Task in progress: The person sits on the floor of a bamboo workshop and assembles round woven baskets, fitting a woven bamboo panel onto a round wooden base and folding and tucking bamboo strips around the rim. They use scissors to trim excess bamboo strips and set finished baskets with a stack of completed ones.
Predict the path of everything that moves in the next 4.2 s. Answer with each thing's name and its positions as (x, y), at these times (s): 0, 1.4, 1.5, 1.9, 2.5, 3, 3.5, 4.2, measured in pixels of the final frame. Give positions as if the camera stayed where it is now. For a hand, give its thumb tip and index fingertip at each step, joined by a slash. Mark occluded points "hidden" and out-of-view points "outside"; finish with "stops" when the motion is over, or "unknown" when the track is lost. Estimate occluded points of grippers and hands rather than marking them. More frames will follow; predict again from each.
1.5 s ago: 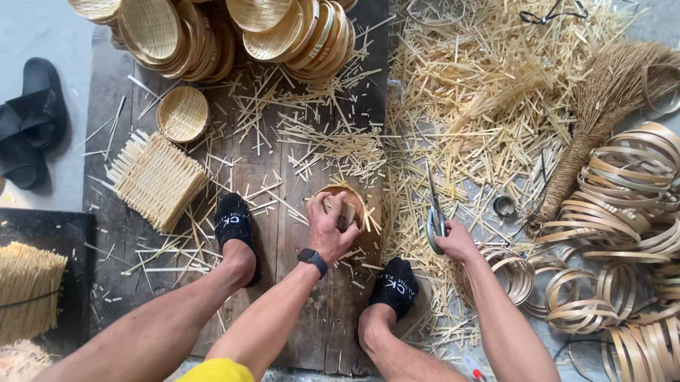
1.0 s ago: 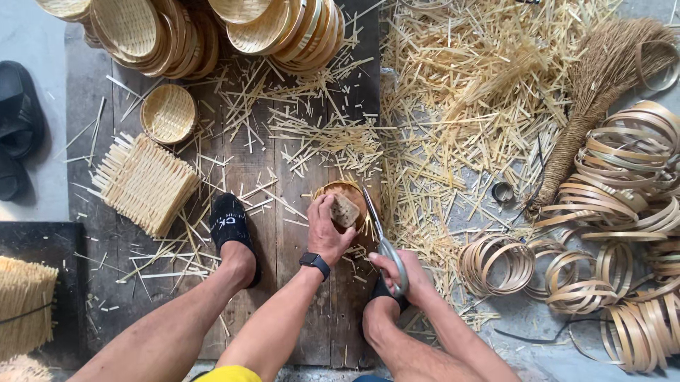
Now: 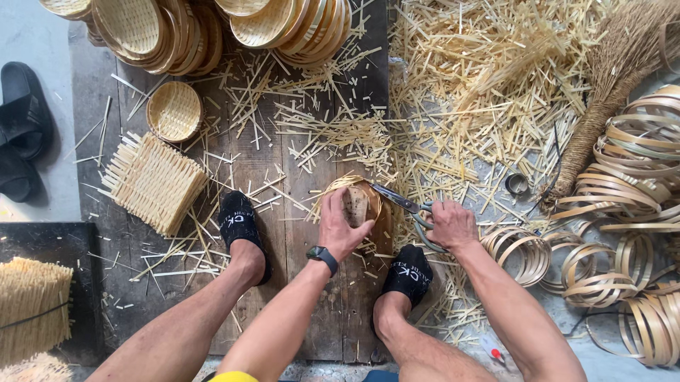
metal scissors: (412, 210) (404, 202) (408, 202) (411, 203) (405, 200) (405, 199) (443, 183) (445, 187)
round woven bamboo basket: (354, 206) (354, 205) (353, 203) (352, 203) (358, 205) (356, 203) (352, 205) (363, 220)
left hand: (363, 224)/(349, 187) (362, 231)/(367, 208) (364, 231)/(365, 207) (360, 226)/(351, 190) (352, 220)/(363, 188) (361, 224)/(373, 197) (344, 183)/(335, 175) (340, 203)/(343, 199)
right hand: (427, 218)/(437, 212) (428, 207)/(433, 204) (428, 205)/(436, 203) (427, 210)/(436, 204) (426, 209)/(435, 201) (431, 207)/(434, 205) (429, 209)/(447, 187) (390, 217)/(386, 221)

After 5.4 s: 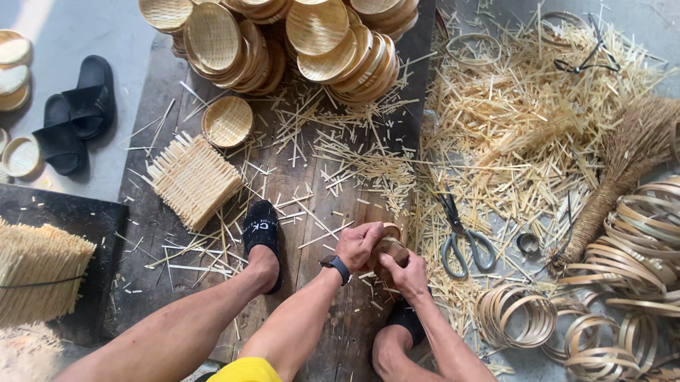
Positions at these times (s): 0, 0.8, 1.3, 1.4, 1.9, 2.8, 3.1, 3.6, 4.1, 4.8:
round wooden base with block handle: (388, 251) (383, 247) (364, 241) (364, 241) (364, 240) hidden hidden hidden hidden hidden
square woven bamboo panel: (193, 176) (193, 176) (193, 176) (190, 173) (153, 150) (366, 239) (369, 245) (369, 249) (369, 250) (369, 240)
left hand: (377, 224)/(380, 225) (367, 224)/(372, 238) (247, 189)/(230, 164) (221, 192)/(204, 174) (148, 167)/(149, 166) (339, 231)/(336, 219) (362, 220)/(368, 206) (363, 242)/(358, 210) (363, 241)/(359, 217) (345, 235)/(331, 223)
right hand: (383, 256)/(387, 255) (403, 259)/(387, 251) (381, 256)/(378, 250) (384, 260)/(379, 256) (398, 258)/(391, 259) (387, 248)/(400, 239) (403, 224)/(417, 206) (402, 218)/(402, 217) (401, 224)/(400, 226) (392, 249)/(393, 246)

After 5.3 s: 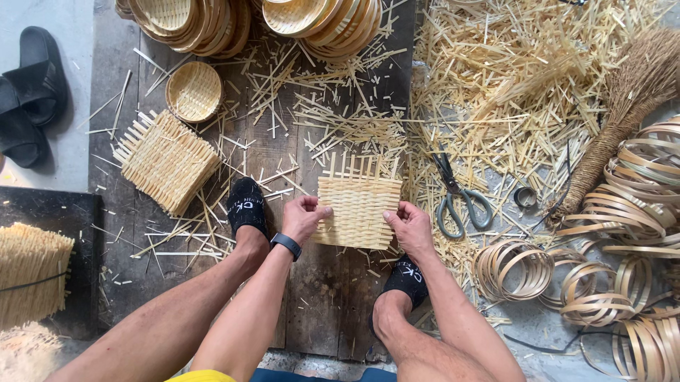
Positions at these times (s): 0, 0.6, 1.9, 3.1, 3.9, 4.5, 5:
thin bamboo rim ring: hidden hidden hidden (464, 259) (393, 335) (352, 240) (348, 221)
left hand: (329, 209)/(314, 196) (368, 201)/(391, 188) (369, 204)/(390, 197) (426, 206)/(439, 217) (349, 197)/(352, 258) (314, 183)/(314, 199) (312, 177)/(316, 187)
right hand: (384, 213)/(385, 207) (380, 237)/(391, 228) (381, 238)/(388, 230) (493, 313)/(495, 300) (365, 271)/(368, 263) (405, 195)/(397, 224) (387, 206)/(384, 204)

